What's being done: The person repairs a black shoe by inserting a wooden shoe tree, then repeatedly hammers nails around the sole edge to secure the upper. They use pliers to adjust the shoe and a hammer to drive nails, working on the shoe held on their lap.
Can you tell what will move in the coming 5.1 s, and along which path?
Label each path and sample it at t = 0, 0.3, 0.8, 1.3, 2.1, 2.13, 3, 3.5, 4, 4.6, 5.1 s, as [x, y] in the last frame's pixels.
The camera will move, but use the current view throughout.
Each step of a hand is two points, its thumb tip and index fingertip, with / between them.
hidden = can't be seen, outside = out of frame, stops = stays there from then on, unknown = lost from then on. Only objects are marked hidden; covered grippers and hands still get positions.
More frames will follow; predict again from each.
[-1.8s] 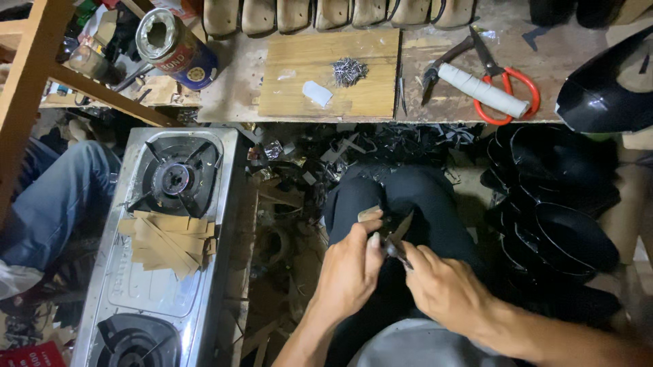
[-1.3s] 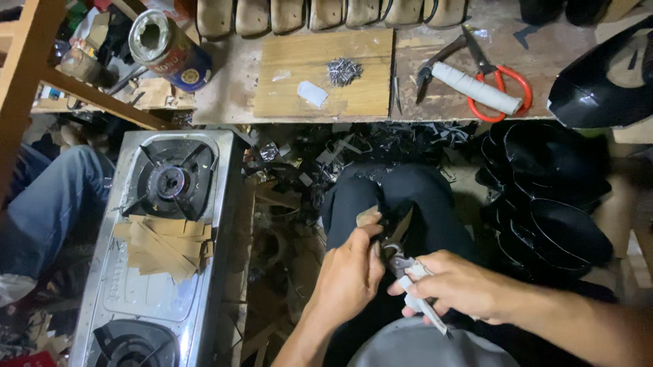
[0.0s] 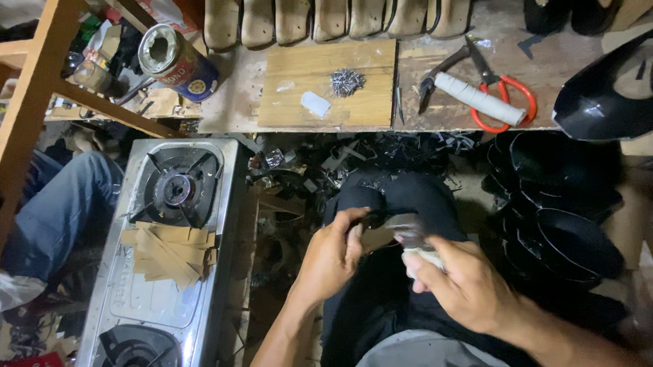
black shoe on wooden last with tan insole: [377, 234] [372, 230] [382, 268] [403, 247] [406, 253] [406, 254] [404, 251] [402, 255] [392, 269] [367, 268] [395, 248]
pliers with white-wrapped handles: [418, 253] [413, 247] [432, 307] stops
hammer with white-wrapped handle: [465, 94] [465, 94] [465, 94] [451, 79] [447, 225] [449, 224] [482, 210] [439, 226] [449, 235] [434, 254] [517, 243]
left hand: [358, 230]/[363, 214] [343, 220]/[347, 201] [366, 227]/[369, 213] [383, 175]/[412, 195] [385, 177]/[412, 195] [385, 177]/[412, 195] [381, 179]/[411, 198] [380, 179]/[409, 195] [356, 210]/[393, 230] [326, 218]/[360, 230] [371, 181]/[393, 201]
right hand: [411, 260]/[406, 257] [398, 254]/[390, 250] [433, 271]/[435, 259] [461, 98]/[463, 71] [457, 234]/[467, 226] [453, 238]/[463, 229] [452, 226]/[453, 214] [446, 241]/[447, 230] [455, 251]/[453, 228] [424, 276]/[426, 265] [458, 247]/[463, 228]

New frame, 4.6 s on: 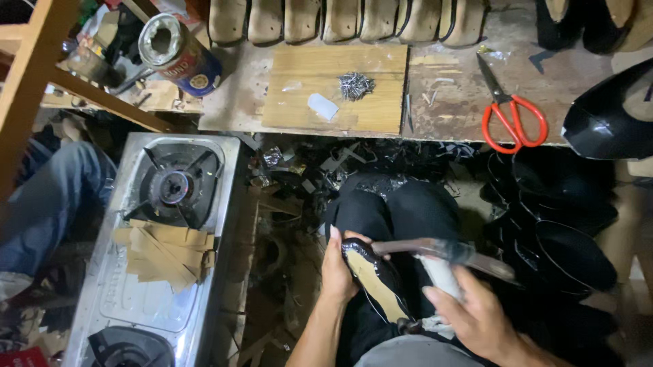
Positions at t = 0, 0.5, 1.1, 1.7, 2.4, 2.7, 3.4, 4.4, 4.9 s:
black shoe on wooden last with tan insole: [374, 282] [401, 261] [399, 266] [401, 266] [401, 265] [406, 262] [411, 265] [392, 246] [394, 240]
pliers with white-wrapped handles: [428, 327] [428, 327] [428, 327] [428, 327] [428, 327] [428, 327] [428, 327] [424, 311] outside
hammer with white-wrapped handle: [441, 269] [530, 266] [448, 252] [441, 225] [471, 123] stops
left hand: [333, 229]/[368, 243] [378, 192]/[400, 212] [380, 194]/[391, 210] [381, 193]/[400, 212] [385, 191]/[409, 209] [386, 189]/[411, 205] [396, 188]/[422, 211] [360, 180]/[392, 195] [303, 203]/[338, 192]
right hand: [433, 294]/[434, 281] [475, 271]/[479, 250] [443, 265]/[451, 255] [440, 242]/[454, 233] [482, 322]/[462, 295] [445, 318]/[440, 294] [458, 330]/[455, 297] [441, 346]/[431, 302] [457, 316]/[444, 280]

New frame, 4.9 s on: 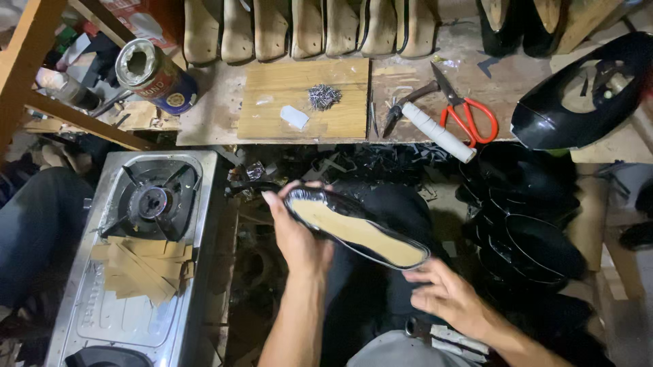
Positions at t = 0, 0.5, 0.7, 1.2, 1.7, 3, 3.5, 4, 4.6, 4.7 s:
black shoe on wooden last with tan insole: [357, 228] [398, 278] [395, 282] [402, 282] [398, 282] [378, 276] [398, 283] [376, 275] [370, 276] [367, 274]
pliers with white-wrapped handles: [445, 339] [445, 339] [445, 339] [445, 339] [445, 339] [437, 280] [431, 279] [404, 266] [332, 79] [331, 74]
left hand: [269, 197]/[301, 185] [396, 287]/[373, 219] [396, 275]/[378, 214] [404, 270]/[387, 214] [399, 271]/[389, 225] [378, 260]/[355, 209] [403, 276]/[376, 218] [373, 255]/[348, 213] [371, 240]/[352, 210] [367, 240]/[348, 210]
right hand: [420, 296]/[410, 266] [396, 262]/[399, 215] [398, 259]/[396, 221] [400, 257]/[393, 223] [399, 260]/[397, 231] [453, 308]/[453, 292] [441, 291]/[426, 285] [403, 273]/[408, 270] [346, 89]/[349, 87] [345, 82]/[344, 70]

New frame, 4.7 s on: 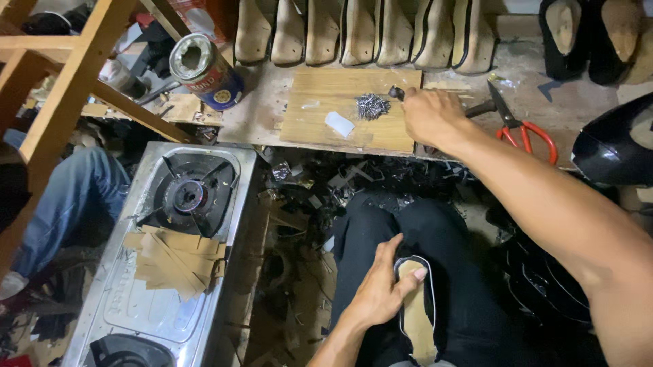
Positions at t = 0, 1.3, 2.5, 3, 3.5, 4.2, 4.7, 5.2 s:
black shoe on wooden last with tan insole: [416, 308] [430, 312] [435, 315] [432, 314] [433, 313] [416, 309] [415, 307] [430, 316]
pliers with white-wrapped handles: [402, 96] [505, 364] stops
left hand: [420, 272]/[397, 235] [435, 315]/[416, 250] [429, 284]/[425, 250] [420, 274]/[422, 248] [423, 267]/[423, 244] [392, 251]/[409, 257] [400, 274]/[397, 241] [423, 299]/[425, 245]
right hand: [409, 103]/[407, 89] [441, 305]/[432, 263] [448, 285]/[445, 269] [451, 279]/[446, 265] [444, 270]/[445, 259] [421, 326]/[430, 287] [448, 322]/[426, 307] [423, 293]/[424, 270]

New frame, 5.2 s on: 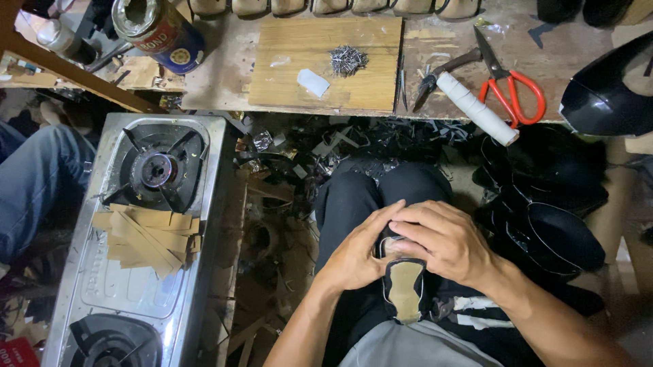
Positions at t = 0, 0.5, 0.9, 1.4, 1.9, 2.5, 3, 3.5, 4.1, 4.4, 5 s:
black shoe on wooden last with tan insole: [405, 273] [406, 267] [408, 272] [407, 273] [407, 270] [410, 272] [404, 272] [412, 273] [414, 265] [436, 271] [444, 267]
pliers with white-wrapped handles: [473, 311] [473, 311] [473, 311] [473, 311] [473, 311] [473, 311] [473, 311] [473, 311] [475, 328] [483, 304] [508, 297]
left hand: [399, 257]/[402, 201] [400, 260]/[388, 205] [405, 268]/[398, 217] [400, 252]/[389, 207] [407, 274]/[386, 201] [423, 291]/[387, 206] [407, 274]/[384, 206] [412, 261]/[398, 208] [416, 249]/[400, 199] [433, 268]/[420, 211] [443, 286]/[439, 223]
right hand: [398, 250]/[398, 226] [403, 253]/[403, 218] [412, 262]/[410, 228] [414, 248]/[409, 222] [420, 267]/[423, 274] [418, 259]/[427, 260] [410, 259]/[429, 225] [413, 247]/[420, 225] [463, 333]/[460, 300] [478, 312]/[477, 315] [481, 286]/[489, 296]

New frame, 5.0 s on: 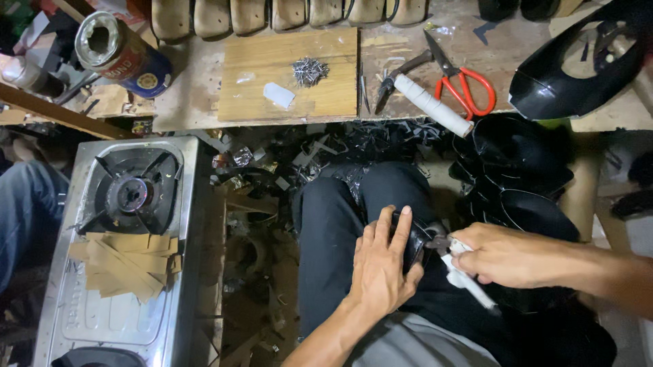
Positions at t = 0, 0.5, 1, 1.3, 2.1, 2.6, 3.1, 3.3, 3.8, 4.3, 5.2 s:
black shoe on wooden last with tan insole: [413, 250] [405, 245] [403, 244] [387, 251] [378, 268] [370, 276] [386, 270] [380, 265] [384, 275] [406, 273] [363, 197]
pliers with white-wrapped handles: [455, 261] [444, 257] [439, 257] [449, 268] [418, 293] [418, 303] [438, 297] [418, 289] [430, 298] [451, 304] [372, 236]
left hand: [415, 269]/[403, 208] [405, 254]/[392, 202] [404, 253]/[382, 203] [388, 243]/[366, 199] [386, 283]/[359, 232] [377, 295]/[351, 246] [391, 289]/[370, 237] [387, 281]/[364, 231] [400, 286]/[350, 242] [399, 294]/[388, 252] [336, 227]/[331, 201]
right hand: [448, 263]/[458, 272] [435, 259]/[434, 267] [435, 261]/[428, 261] [454, 277]/[432, 264] [417, 302]/[410, 297] [418, 317]/[412, 317] [430, 304]/[434, 315] [410, 293]/[407, 297] [419, 304]/[420, 305] [444, 307]/[441, 303] [382, 252]/[366, 239]

